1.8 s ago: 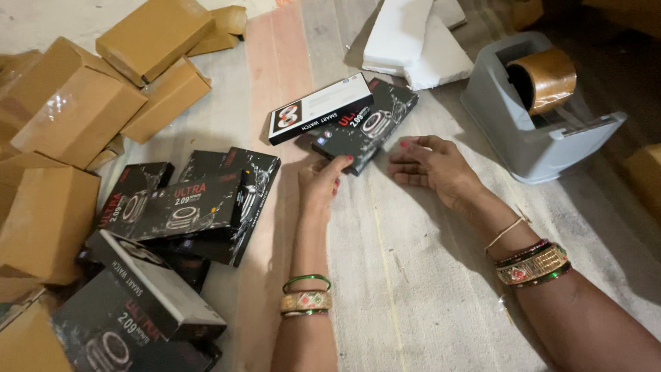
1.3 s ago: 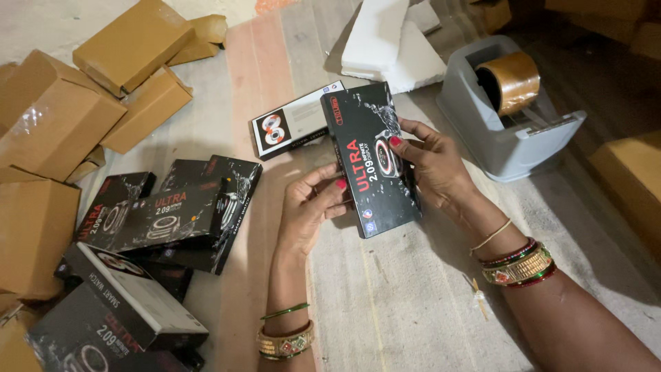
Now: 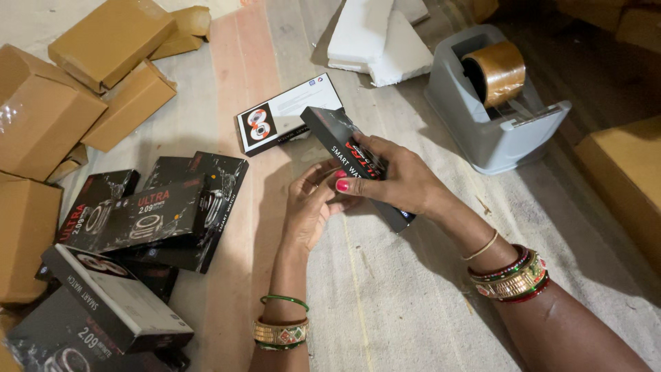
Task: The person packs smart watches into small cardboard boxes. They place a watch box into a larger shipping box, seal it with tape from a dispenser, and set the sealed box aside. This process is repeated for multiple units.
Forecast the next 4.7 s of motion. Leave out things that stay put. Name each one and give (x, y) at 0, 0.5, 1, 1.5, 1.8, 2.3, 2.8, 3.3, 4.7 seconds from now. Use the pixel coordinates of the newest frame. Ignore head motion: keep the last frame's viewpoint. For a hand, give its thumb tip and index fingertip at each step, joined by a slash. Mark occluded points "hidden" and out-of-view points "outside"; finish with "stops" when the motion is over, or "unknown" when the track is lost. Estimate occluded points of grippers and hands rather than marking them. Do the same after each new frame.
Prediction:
black ULTRA watch box lid: (356, 165) (368, 172) (383, 160) (436, 147) (409, 146) stops
white watch box tray: hidden (353, 189) (344, 187) (353, 193) (287, 178) (253, 172) (253, 174) (252, 173) (298, 177)
smart watch body: hidden hidden hidden hidden (342, 242) (342, 242) (342, 242) (355, 228) (382, 165)
white paper leaflet: hidden hidden hidden hidden (344, 198) (350, 172) (381, 145) (389, 139) (389, 139)
left hand: (338, 174)/(341, 163) (337, 179)/(342, 168) (323, 166)/(341, 160) (372, 182)/(317, 152) (274, 161)/(293, 144) (231, 174)/(256, 131) (237, 177)/(255, 131) (235, 179)/(252, 132) (278, 177)/(295, 140)
right hand: (344, 188)/(360, 137) (351, 176)/(359, 146) (364, 153)/(353, 144) (392, 150)/(415, 104) (392, 153)/(393, 139) (346, 211)/(351, 195) (401, 145)/(406, 129) (353, 246)/(346, 228) (387, 153)/(373, 156)

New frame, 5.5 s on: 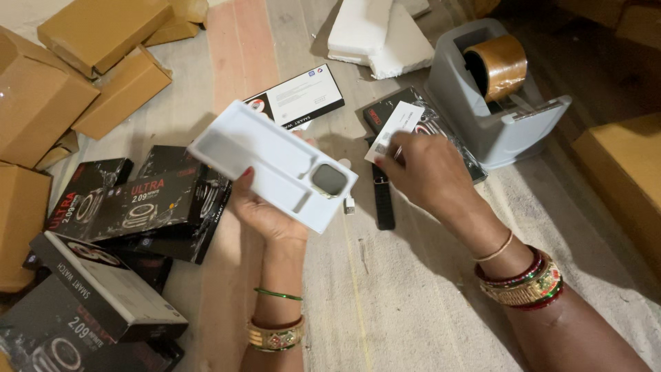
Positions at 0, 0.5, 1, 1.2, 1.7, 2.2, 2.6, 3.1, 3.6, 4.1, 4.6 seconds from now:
white watch box tray: (273, 165) (269, 165) (330, 174) (329, 171) (257, 167) (305, 171) (319, 171) (300, 172) (256, 171) (340, 179) (296, 173)
smart watch body: (328, 180) (324, 182) (382, 209) (363, 201) (312, 180) (355, 191) (352, 190) (348, 188) (310, 182) (386, 209) (344, 188)
black ribbed watch strap: (383, 198) (374, 167) (321, 163) (316, 173) (248, 177) (293, 178) (290, 180) (285, 182) (244, 186) (325, 187) (282, 184)
black watch strap with buckle: (372, 145) hidden hidden hidden (370, 157) (360, 123) (316, 177) (284, 180) (245, 184) (325, 184) (282, 182)
white charging cable: (348, 196) (348, 196) (348, 196) (348, 196) (348, 196) hidden hidden hidden (338, 186) (332, 161) (294, 158)
white paper leaflet: (395, 131) (395, 131) (395, 131) (395, 131) (395, 131) (395, 131) (395, 131) (395, 131) (395, 131) (395, 131) (383, 141)
left hand: (249, 173)/(268, 127) (243, 173)/(261, 127) (288, 165)/(322, 143) (286, 159)/(322, 140) (205, 171)/(241, 128) (257, 161)/(292, 134) (280, 163)/(313, 142) (247, 167)/(287, 133) (198, 171)/(234, 129) (290, 157)/(322, 143) (243, 164)/(275, 130)
right hand: (384, 166)/(394, 168) (390, 176)/(388, 159) (343, 179)/(341, 164) (338, 191)/(340, 176) (361, 180)/(365, 161) (377, 137)/(371, 126) (336, 185)/(339, 171) (375, 140)/(371, 128) (341, 191)/(346, 192) (359, 157)/(361, 141) (376, 186)/(366, 142)

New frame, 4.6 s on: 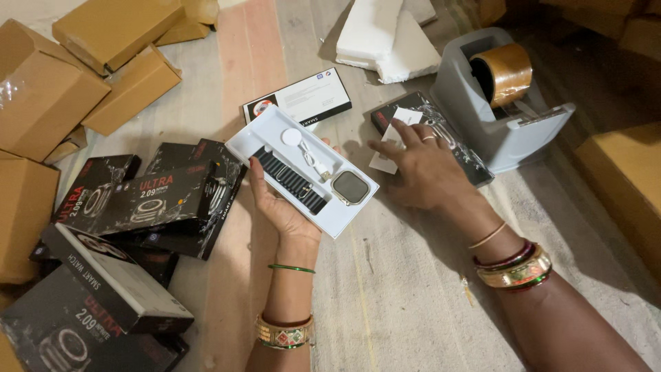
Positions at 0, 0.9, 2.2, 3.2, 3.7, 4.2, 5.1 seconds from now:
black ULTRA watch box lid: (434, 139) (434, 139) (413, 148) (331, 173) (342, 180) (382, 161) (377, 150)
white watch box tray: (303, 170) (319, 175) (314, 174) hidden hidden hidden hidden
smart watch body: (350, 187) (361, 196) hidden hidden hidden hidden hidden
black ribbed watch strap: (290, 181) (304, 181) (299, 180) hidden hidden hidden hidden
black watch strap with buckle: (289, 180) (304, 180) (299, 179) hidden hidden hidden hidden
white charging cable: (307, 154) (323, 157) (306, 141) hidden hidden hidden hidden
white paper leaflet: (395, 139) (410, 104) (336, 175) hidden hidden hidden hidden
open brown cardboard shipping box: (26, 217) (26, 217) (26, 217) (26, 217) (26, 217) (26, 217) outside
left hand: (251, 160)/(283, 128) (271, 156)/(310, 134) (262, 156)/(304, 131) (286, 162)/(324, 141) (311, 160)/(334, 154) (307, 151)/(291, 143) outside
right hand: (381, 186)/(373, 143) (397, 142)/(393, 118) (396, 178)/(424, 114) (326, 219)/(348, 150) (348, 178)/(361, 134) (396, 157)/(404, 137) (401, 149)/(402, 130)

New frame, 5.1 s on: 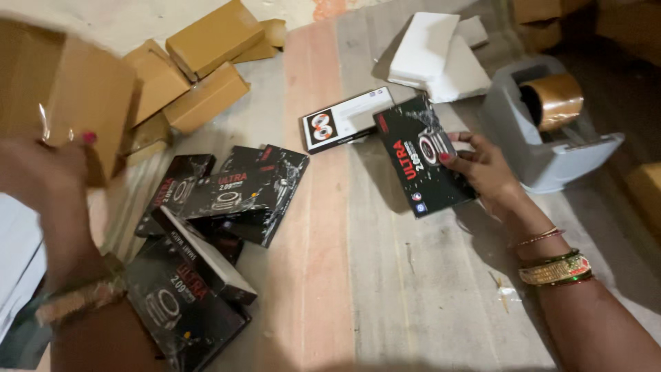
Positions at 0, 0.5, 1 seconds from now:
black ULTRA watch box lid: (423, 155) (651, 45) (401, 124)
open brown cardboard shipping box: (62, 103) (410, 124) (428, 202)
left hand: (90, 139)/(65, 138) (411, 181)/(402, 167) (428, 207)/(432, 200)
right hand: (444, 158)/(446, 141) (652, 70)/outside (468, 133)/(473, 91)

